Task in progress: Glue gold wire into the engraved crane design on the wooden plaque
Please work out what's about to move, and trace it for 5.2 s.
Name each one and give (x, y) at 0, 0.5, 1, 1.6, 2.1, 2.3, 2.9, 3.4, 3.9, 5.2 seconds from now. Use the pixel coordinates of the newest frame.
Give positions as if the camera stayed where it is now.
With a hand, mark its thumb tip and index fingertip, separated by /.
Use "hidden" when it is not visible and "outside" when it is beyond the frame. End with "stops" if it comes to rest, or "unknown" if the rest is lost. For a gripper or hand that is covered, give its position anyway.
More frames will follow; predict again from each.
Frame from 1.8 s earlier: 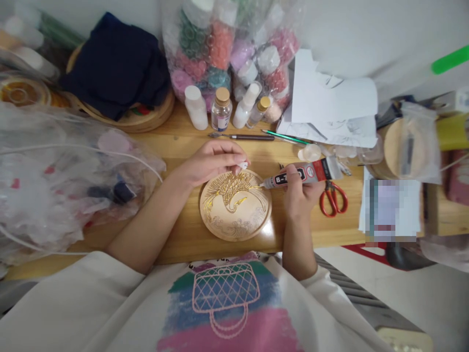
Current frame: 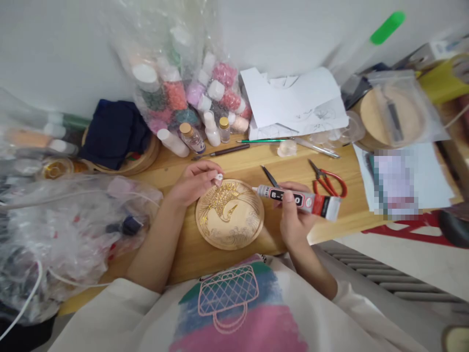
B-7000 glue tube: (299, 200) (288, 202) (297, 196) (286, 158) (313, 163) (315, 164) (320, 165) (380, 167) (384, 168) (263, 164)
small white glue cap: (218, 178) (220, 177) (220, 178) (233, 160) (268, 168) (272, 170) (273, 170) (263, 170) (263, 172) hidden
black tweezers: (270, 177) (270, 177) (270, 177) (270, 177) (270, 177) (270, 177) (270, 177) (270, 177) (270, 177) (276, 188)
left hand: (219, 175)/(220, 174) (219, 175)/(221, 174) (221, 175)/(221, 175) (227, 155)/(239, 155) unknown
right hand: (286, 190)/(282, 186) (272, 196)/(271, 191) (294, 186)/(283, 189) (309, 143)/(294, 173) (356, 147)/(326, 177) (360, 150)/(330, 179) (371, 152)/(335, 182) (409, 161)/(369, 165) (399, 163)/(369, 161) (271, 178)/(269, 181)

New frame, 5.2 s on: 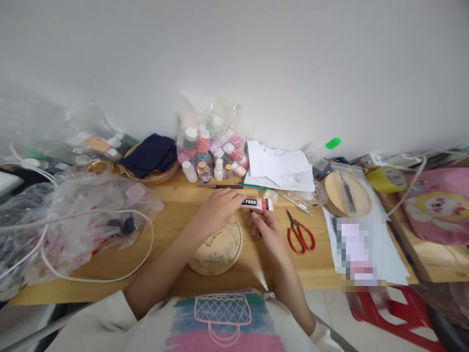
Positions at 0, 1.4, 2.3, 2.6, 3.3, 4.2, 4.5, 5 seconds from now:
B-7000 glue tube: (249, 202) (236, 193) stops
black tweezers: (256, 225) (255, 216) (255, 218) (258, 218) (241, 248) (235, 292) (232, 298) (223, 307)
short piece of gold wire: hidden hidden hidden (206, 214) (228, 246) (229, 276) (228, 280) (225, 285)
left hand: (238, 204)/(245, 203) (195, 203)/(197, 202) (192, 201)/(194, 204) (204, 213)/(206, 215) (219, 248)/(226, 249) (220, 272)/(226, 274) (221, 277)/(226, 283) (218, 283)/(221, 287)
right hand: (252, 213)/(251, 216) (258, 220)/(257, 223) (258, 221)/(258, 224) (260, 223)/(261, 222) (239, 267)/(242, 239) (237, 278)/(233, 281) (236, 282)/(232, 284) (231, 286)/(226, 288)

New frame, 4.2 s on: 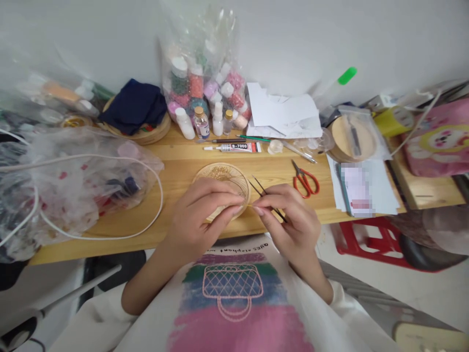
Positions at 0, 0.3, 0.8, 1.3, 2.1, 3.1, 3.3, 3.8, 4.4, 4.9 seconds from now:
black tweezers: (267, 198) (265, 204) (252, 218) (247, 185) (252, 158) (264, 157) (267, 155) (275, 156) stops
red-handled scissors: (303, 179) (303, 179) (303, 179) (303, 179) (303, 179) (303, 179) (303, 179) (303, 179) (304, 181) (288, 161)
short piece of gold wire: (248, 205) (248, 209) (245, 214) (243, 204) (244, 187) (250, 186) (250, 183) (245, 182) (237, 173) (265, 108)
left hand: (238, 204)/(245, 203) (241, 207)/(247, 211) (237, 213)/(242, 216) (239, 203)/(243, 205) (237, 184)/(241, 186) (244, 184)/(247, 186) (243, 184)/(246, 185) (239, 181)/(242, 183) (231, 173)/(234, 176) (252, 113)/(265, 115)
right hand: (255, 208)/(253, 208) (255, 211)/(253, 211) (250, 216)/(246, 216) (248, 206)/(246, 207) (250, 190)/(246, 190) (257, 188)/(251, 189) (257, 187)/(254, 185) (281, 176)/(278, 171) (304, 192)/(306, 184) (275, 169)/(278, 168)

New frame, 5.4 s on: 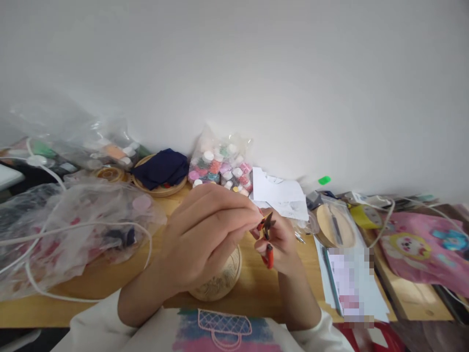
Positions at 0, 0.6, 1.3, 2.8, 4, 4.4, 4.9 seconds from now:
red-handled scissors: (267, 235) (288, 216) (286, 215) (306, 208) (272, 222) (266, 222) (266, 224)
short piece of gold wire: (263, 218) (272, 221) (274, 219) (279, 228) (273, 215) (274, 213) (272, 211)
left hand: (245, 219)/(261, 222) (255, 219)/(271, 224) (265, 213)/(271, 227) (262, 221)/(275, 228) (256, 214)/(271, 218) (255, 213)/(267, 218) (257, 212)/(268, 221)
right hand: (252, 240)/(257, 236) (281, 228)/(261, 226) (275, 217)/(276, 220) (286, 232)/(284, 229) (262, 244)/(264, 238) (256, 240)/(268, 238) (253, 237)/(271, 239)

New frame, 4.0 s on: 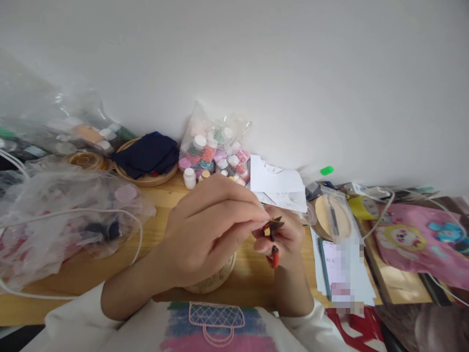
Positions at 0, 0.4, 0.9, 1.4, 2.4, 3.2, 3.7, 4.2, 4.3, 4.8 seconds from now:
red-handled scissors: (273, 237) (265, 235) (265, 236) (266, 231) (196, 207) (188, 201) (188, 201) (189, 202) (192, 203) (198, 209)
short piece of gold wire: (273, 218) (275, 216) (271, 213) (258, 207) (185, 193) (182, 188) (181, 187) (181, 187) (180, 186) hidden
left hand: (252, 215)/(271, 223) (251, 214)/(265, 222) (252, 213)/(266, 227) (252, 213)/(262, 209) (188, 190)/(182, 192) (176, 182)/(178, 185) (180, 182)/(177, 185) (176, 182)/(178, 186) (174, 181)/(176, 185) (163, 178)/(165, 180)
right hand: (257, 251)/(260, 238) (251, 246)/(265, 238) (246, 241)/(268, 239) (243, 229)/(269, 236) (182, 204)/(200, 202) (180, 198)/(191, 193) (181, 199)/(191, 192) (186, 199)/(193, 194) (190, 200)/(196, 195) (196, 205)/(203, 202)

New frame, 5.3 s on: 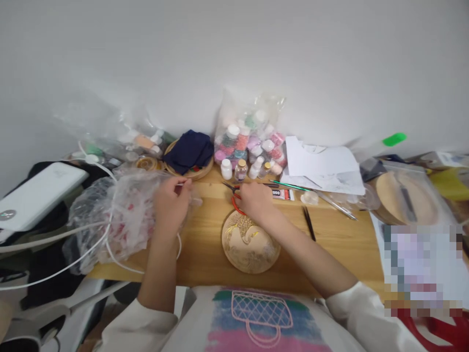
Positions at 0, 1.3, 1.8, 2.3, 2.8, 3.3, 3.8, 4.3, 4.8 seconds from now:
red-handled scissors: (237, 198) (259, 213) (285, 224) (312, 236) (340, 248) stops
left hand: (188, 182)/(190, 183) (186, 212)/(192, 214) (181, 216)/(185, 220) (173, 208)/(176, 213) (149, 197)/(149, 200) (137, 197)/(139, 199) (106, 203)/(114, 214) (154, 215)/(156, 229) (188, 218)/(190, 228)
right hand: (236, 197)/(241, 195) (254, 208)/(263, 214) unknown

